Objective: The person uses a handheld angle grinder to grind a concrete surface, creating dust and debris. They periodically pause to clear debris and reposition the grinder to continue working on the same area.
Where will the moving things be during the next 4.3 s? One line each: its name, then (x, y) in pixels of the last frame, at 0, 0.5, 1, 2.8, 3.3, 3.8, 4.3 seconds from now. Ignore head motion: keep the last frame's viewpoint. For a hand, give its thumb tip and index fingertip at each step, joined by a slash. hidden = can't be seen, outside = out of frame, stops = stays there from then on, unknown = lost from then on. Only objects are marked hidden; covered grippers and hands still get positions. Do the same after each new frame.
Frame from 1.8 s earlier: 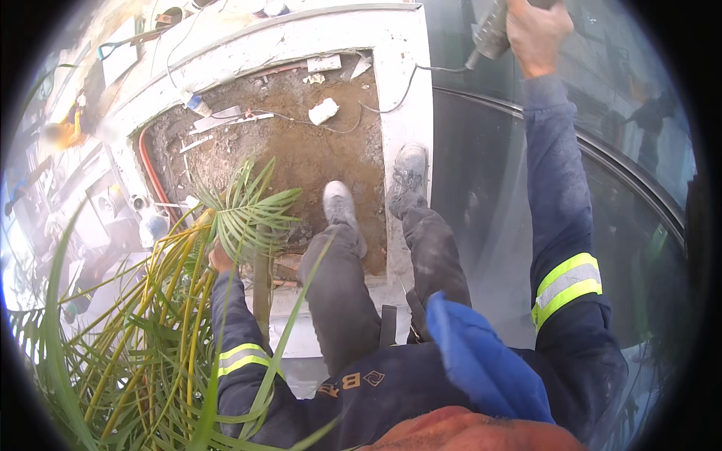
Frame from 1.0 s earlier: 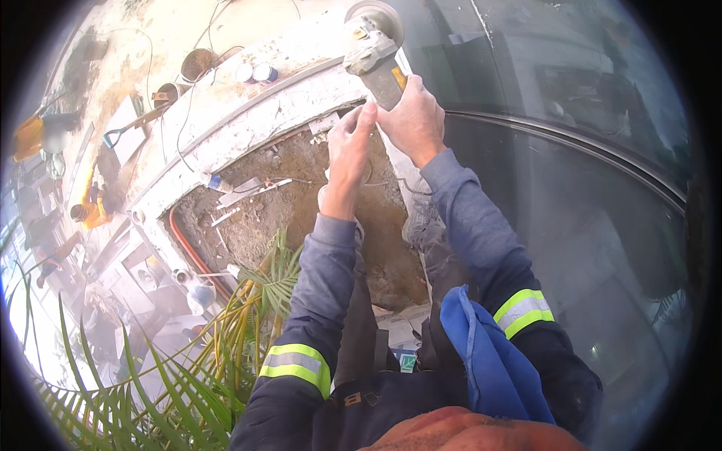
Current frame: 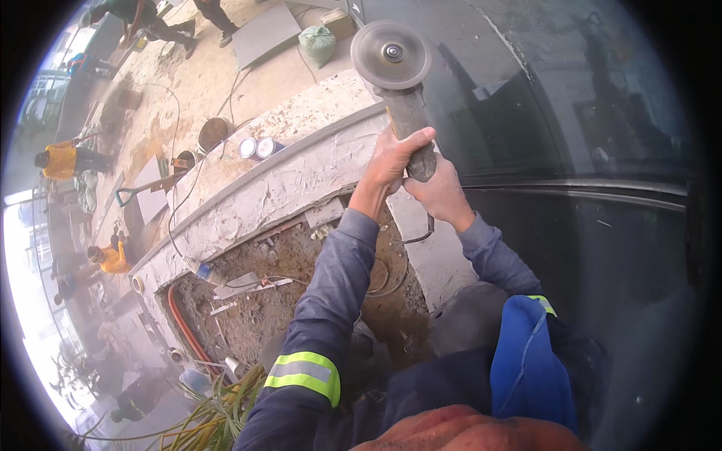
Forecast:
grey and yellow angle grinder: (404, 104) (422, 124) (428, 132) (474, 161) (445, 148) (420, 146) (410, 140)
left hand: (429, 132)/(423, 123) (433, 149)/(454, 130) (451, 144)/(452, 142) (476, 163)/(480, 152) (464, 166)/(463, 165) (427, 162)/(432, 161) (417, 144)/(419, 149)
right hand: (405, 185)/(413, 175) (470, 195)/(430, 185) (451, 198)/(467, 173) (466, 214)/(457, 199) (453, 210)/(468, 188) (421, 205)/(435, 182) (416, 194)/(431, 172)

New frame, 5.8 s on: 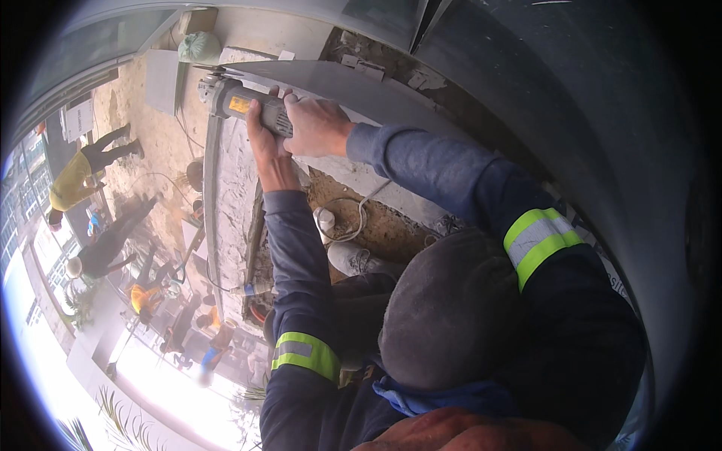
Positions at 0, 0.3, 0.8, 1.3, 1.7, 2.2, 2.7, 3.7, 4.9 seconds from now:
left hand: (255, 101)/(264, 88) (256, 100)/(268, 88) (257, 98)/(275, 88) (255, 99)/(273, 89) (257, 100)/(277, 91) (258, 98)/(280, 91) (258, 98)/(283, 92) (238, 87)/(255, 80) (249, 95)/(268, 84)
right hand: (293, 142)/(298, 93) (292, 141)/(298, 88) (294, 141)/(300, 86) (294, 140)/(299, 89) (295, 141)/(302, 91) (294, 141)/(303, 98) (299, 140)/(304, 92) (273, 132)/(280, 108) (290, 135)/(295, 90)

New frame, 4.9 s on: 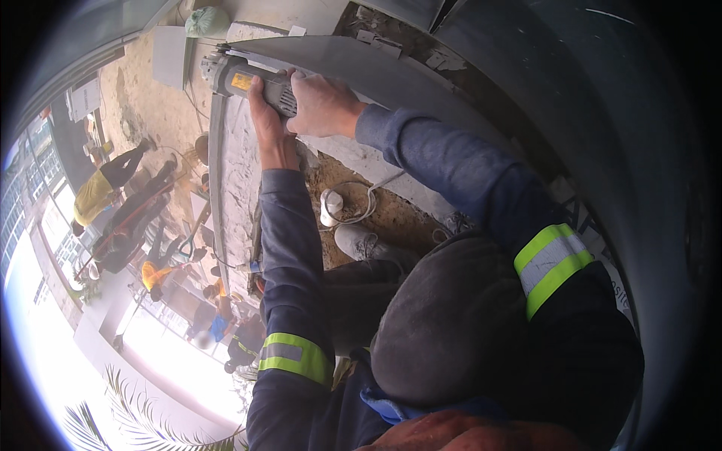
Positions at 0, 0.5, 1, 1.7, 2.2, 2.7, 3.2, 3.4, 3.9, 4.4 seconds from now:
grey and yellow angle grinder: (247, 81) (243, 79) (239, 78) (235, 77) (231, 76) (240, 78) (247, 79) (245, 79) (238, 75) (236, 75)
left hand: (252, 79)/(273, 67) (248, 77)/(268, 65) (239, 74)/(261, 58) (234, 72)/(256, 59) (231, 72)/(253, 59) (241, 73)/(261, 61) (246, 77)/(272, 64) (246, 75)/(266, 63) (238, 71)/(258, 59) (236, 70)/(256, 58)
right hand: (296, 122)/(302, 73) (293, 119)/(297, 91) (286, 115)/(287, 96) (278, 117)/(283, 94) (277, 114)/(279, 94) (284, 121)/(288, 97) (295, 123)/(299, 99) (293, 120)/(295, 99) (284, 117)/(287, 96) (282, 117)/(284, 93)

